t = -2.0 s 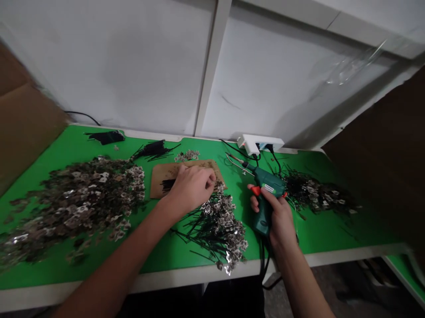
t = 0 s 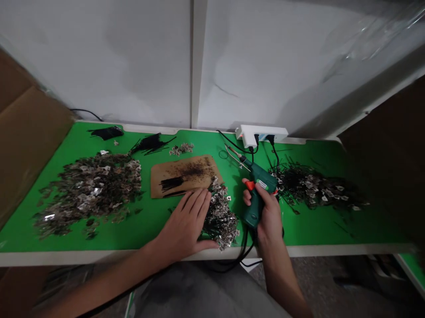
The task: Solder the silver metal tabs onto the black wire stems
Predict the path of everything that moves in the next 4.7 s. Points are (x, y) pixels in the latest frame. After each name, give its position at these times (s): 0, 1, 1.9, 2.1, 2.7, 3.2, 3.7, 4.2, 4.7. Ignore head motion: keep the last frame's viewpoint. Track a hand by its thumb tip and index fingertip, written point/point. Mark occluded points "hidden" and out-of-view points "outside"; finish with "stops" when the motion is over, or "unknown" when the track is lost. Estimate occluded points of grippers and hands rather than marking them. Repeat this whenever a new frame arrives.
green soldering gun: (260, 184) (261, 185) (264, 186) (266, 185) (267, 186) (270, 186) (275, 186) (281, 187) (331, 215)
large bundle of tabbed black wires: (218, 217) (223, 213) (226, 214) (227, 213) (228, 210) (229, 209) (232, 205) (231, 200) (230, 199)
left hand: (222, 247)/(211, 195) (230, 246)/(215, 193) (227, 240)/(222, 202) (222, 228)/(224, 206) (220, 215)/(223, 203) (215, 208)/(223, 201) (220, 205)/(225, 198) (218, 200)/(222, 193) (213, 199)/(220, 192)
right hand: (254, 182)/(251, 182) (256, 183)/(253, 182) (259, 182)/(255, 182) (260, 183)/(257, 183) (261, 184)/(258, 184) (263, 183)/(258, 183) (267, 182)/(258, 180) (271, 183)/(267, 184) (320, 208)/(312, 203)

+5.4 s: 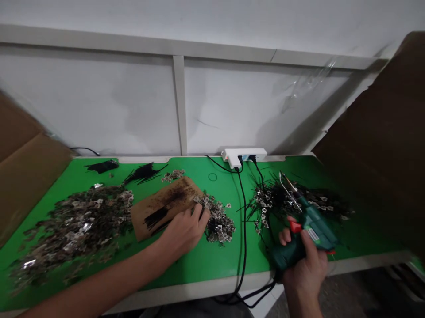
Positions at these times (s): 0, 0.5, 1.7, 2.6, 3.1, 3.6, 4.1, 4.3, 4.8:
green soldering gun: (312, 232) (310, 231) (334, 240) (378, 265) (367, 260) (361, 259) stops
large bundle of tabbed black wires: (215, 220) (213, 221) (239, 211) (309, 200) (292, 198) stops
left hand: (196, 220)/(203, 212) (192, 220)/(202, 212) (212, 205)/(225, 197) (305, 201)/(300, 185) (215, 188)/(202, 184) (209, 201)/(199, 200) (210, 203)/(207, 206) (219, 211)/(210, 210) (212, 211)/(212, 214)
right hand: (300, 226)/(298, 223) (299, 225)/(295, 222) (322, 234)/(322, 229) (354, 251)/(372, 258) (343, 245)/(363, 258) (342, 247)/(359, 256) (341, 246)/(353, 249) (342, 246)/(355, 252) (342, 247)/(356, 253)

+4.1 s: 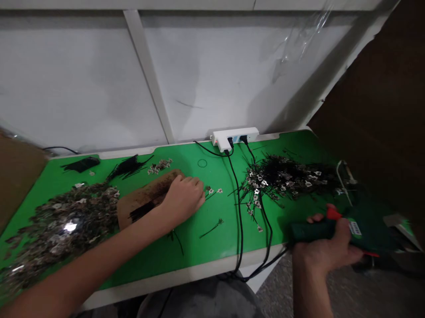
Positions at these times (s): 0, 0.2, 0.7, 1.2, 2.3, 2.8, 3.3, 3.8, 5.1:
green soldering gun: (353, 229) (354, 228) (352, 228) (348, 227) hidden (335, 225) (328, 224) (329, 223) (335, 221)
small bunch of tabbed black wires: (210, 192) (212, 192) (213, 195) (212, 227) (154, 231) (164, 228) (162, 227) (160, 228) (167, 223)
left hand: (200, 190)/(197, 194) (210, 197)/(201, 197) (203, 198)/(203, 201) (208, 232)/(204, 233) (156, 232)/(156, 240) (174, 236)/(163, 230) (162, 238)/(162, 242) (157, 236)/(159, 240) (168, 227)/(168, 233)

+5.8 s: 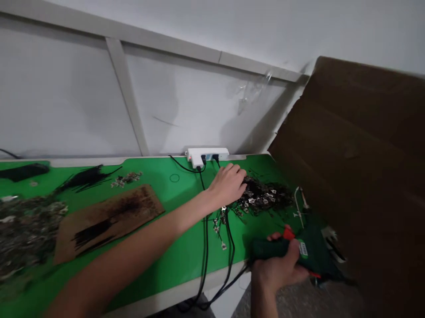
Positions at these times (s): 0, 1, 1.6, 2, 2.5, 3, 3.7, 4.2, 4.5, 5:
green soldering gun: (304, 247) (243, 163) (235, 163) (234, 165) stops
handful of silver metal tabs: (126, 179) (126, 179) (126, 179) (128, 180) (131, 180) (134, 181) (143, 178) (132, 175) (128, 176) hidden
left hand: (243, 183)/(242, 179) (142, 244)/(132, 208) (122, 185)/(113, 167) (143, 180)/(140, 170) (147, 184)/(145, 173) (128, 189)/(126, 179) (144, 178)/(142, 176) (135, 172)/(129, 174) (131, 176)/(125, 179) (129, 173)/(125, 179)
right hand: (291, 237)/(298, 241) (239, 163)/(235, 160) (230, 163)/(227, 162) (226, 165)/(227, 162) (226, 165)/(226, 164) stops

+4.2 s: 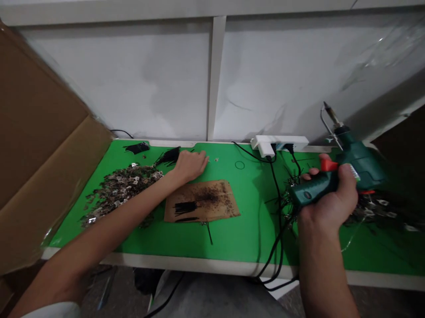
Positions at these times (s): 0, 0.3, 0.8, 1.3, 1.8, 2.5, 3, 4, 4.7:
green soldering gun: (348, 167) (348, 164) (352, 167) (352, 168) (351, 168) (348, 169) (346, 169) (338, 166) (340, 167)
handful of silver metal tabs: (203, 160) (201, 160) hidden hidden hidden hidden hidden (215, 198) (215, 198)
left hand: (207, 158)/(200, 159) (204, 161)/(197, 163) (205, 158)/(199, 162) (211, 163)/(204, 167) (208, 159)/(200, 162) (215, 166)/(205, 169) (222, 182)/(212, 185) (219, 190)/(214, 190) (221, 181)/(224, 184)
right hand: (343, 163)/(336, 166) (342, 161)/(335, 163) (348, 161)/(340, 163) (347, 162)/(340, 163) (347, 163)/(340, 165) (345, 163)/(338, 164) (343, 164)/(334, 165) (335, 164)/(325, 164) (336, 163)/(328, 164)

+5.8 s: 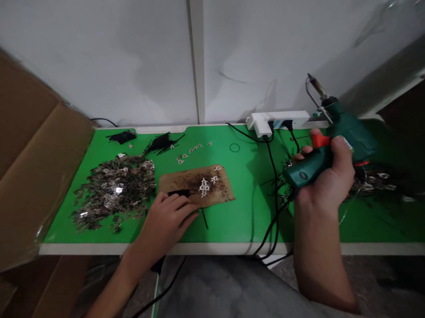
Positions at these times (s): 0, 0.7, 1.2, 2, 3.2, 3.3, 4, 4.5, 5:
green soldering gun: (341, 140) (343, 141) (337, 141) (335, 139) (335, 141) (334, 140) (331, 142) stops
handful of silver metal tabs: (208, 183) (223, 177) (221, 176) (213, 180) (223, 179) stops
left hand: (195, 211)/(196, 210) (224, 176)/(224, 179) (222, 173)/(222, 173) (216, 171)/(215, 170) (225, 177)/(223, 178) (225, 177)/(224, 177) (216, 191)/(215, 191) (205, 189)/(208, 194) (217, 187)/(214, 191)
right hand: (338, 137)/(328, 137) (339, 136)/(329, 137) (332, 135)/(325, 137) (329, 136)/(323, 136) (328, 135)/(322, 138) (329, 135)/(322, 138) (327, 136)/(318, 137) stops

